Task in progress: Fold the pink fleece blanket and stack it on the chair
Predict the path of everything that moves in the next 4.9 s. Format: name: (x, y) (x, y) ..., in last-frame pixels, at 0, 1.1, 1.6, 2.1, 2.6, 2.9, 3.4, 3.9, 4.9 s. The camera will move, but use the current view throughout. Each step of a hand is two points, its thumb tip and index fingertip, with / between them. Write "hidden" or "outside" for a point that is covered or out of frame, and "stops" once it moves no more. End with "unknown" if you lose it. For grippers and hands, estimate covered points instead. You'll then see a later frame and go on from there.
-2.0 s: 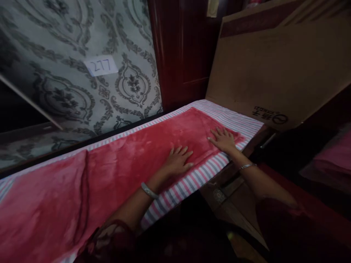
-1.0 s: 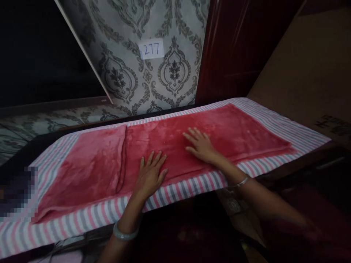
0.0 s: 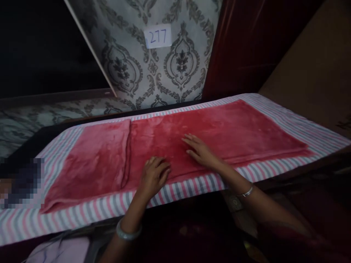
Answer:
left hand: (169, 168)/(171, 165) (169, 169)/(168, 169) (168, 169)/(169, 159) (166, 169)/(168, 159) (163, 166)/(166, 160) (152, 134)/(151, 127) (151, 132)/(148, 126) (150, 131)/(147, 125) unknown
right hand: (187, 151)/(180, 139) (175, 153)/(174, 156) (175, 155)/(175, 159) (165, 142)/(162, 132) (172, 133)/(172, 124) (156, 129)/(154, 123) (212, 109)/(213, 105) (234, 105)/(233, 102) (227, 139)/(226, 129)

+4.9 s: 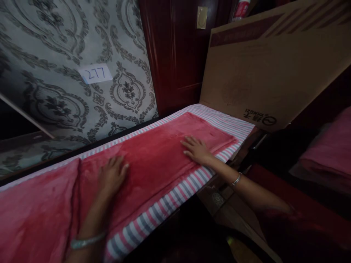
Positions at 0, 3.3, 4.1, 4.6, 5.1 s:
pink fleece blanket: (126, 175) (122, 187) (124, 183) (124, 183) (132, 181)

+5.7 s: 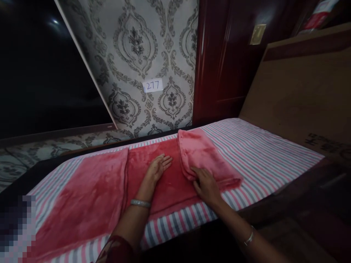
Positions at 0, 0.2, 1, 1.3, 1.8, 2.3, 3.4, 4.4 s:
pink fleece blanket: (151, 179) (152, 179) (149, 177) (148, 180) (148, 180) (146, 180) stops
left hand: (164, 156)/(164, 156) (166, 154)/(166, 154) (177, 133)/(174, 126) (168, 142)/(168, 138) (161, 145)/(161, 139) (164, 143)/(162, 136) (171, 148)/(166, 142) (164, 147)/(159, 139)
right hand: (198, 179)/(190, 170) (201, 179)/(194, 173) (205, 186)/(195, 177) (189, 195)/(177, 185) (180, 197)/(171, 193) (174, 197)/(170, 189) (187, 155)/(187, 147) (170, 203)/(164, 182)

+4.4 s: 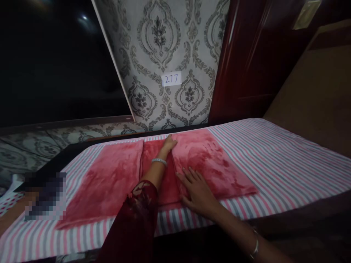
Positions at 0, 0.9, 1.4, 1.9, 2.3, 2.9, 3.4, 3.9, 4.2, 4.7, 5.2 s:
pink fleece blanket: (158, 173) (159, 173) (159, 173) (159, 174) (159, 175) (186, 170) (189, 167) (200, 165) (196, 161) stops
left hand: (177, 142)/(172, 133) (179, 141)/(177, 133) (167, 143)/(167, 140) (93, 173)/(90, 172) (107, 163)/(105, 152) (182, 147)/(186, 136) (188, 135)/(189, 130) unknown
right hand: (181, 196)/(176, 175) (175, 177)/(173, 164) (175, 186)/(171, 171) (169, 184)/(165, 172) (144, 181)/(141, 166) (198, 162)/(188, 161) (204, 178)/(199, 159) (212, 172)/(207, 151) (234, 166)/(226, 156) (236, 169)/(234, 161) (234, 171)/(231, 163)

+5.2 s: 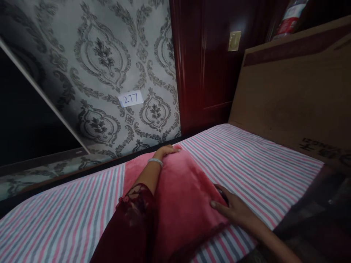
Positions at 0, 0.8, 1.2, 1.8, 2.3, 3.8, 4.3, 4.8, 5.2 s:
pink fleece blanket: (173, 196) (105, 211) (123, 220) (143, 223) (144, 220) (118, 235) (123, 223) (126, 215) (126, 215)
left hand: (180, 150)/(174, 151) (78, 121)/(82, 122) outside/(47, 253) outside outside (59, 253)/(69, 242) (63, 245)/(63, 238) (125, 174)/(123, 166) (129, 184)/(123, 176)
right hand: (211, 201)/(209, 186) (189, 144)/(180, 132) (193, 219)/(174, 212) (206, 231)/(200, 212) (199, 224)/(197, 203) unknown

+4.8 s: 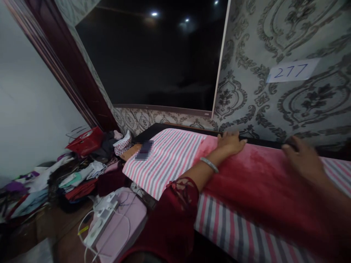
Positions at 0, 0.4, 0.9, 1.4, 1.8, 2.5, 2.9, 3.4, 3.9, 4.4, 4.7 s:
left hand: (246, 141)/(240, 134) (238, 151)/(230, 142) (237, 149)/(230, 142) (252, 186)/(253, 170) (251, 186)/(252, 172) (214, 165)/(212, 153) (213, 165)/(210, 154) (214, 138)/(209, 135) (208, 136)/(210, 135) (209, 134)/(207, 133) (228, 157)/(228, 145)
right hand: (282, 144)/(285, 138) (263, 160)/(267, 153) (263, 158)/(268, 152) (261, 181)/(257, 165) unknown

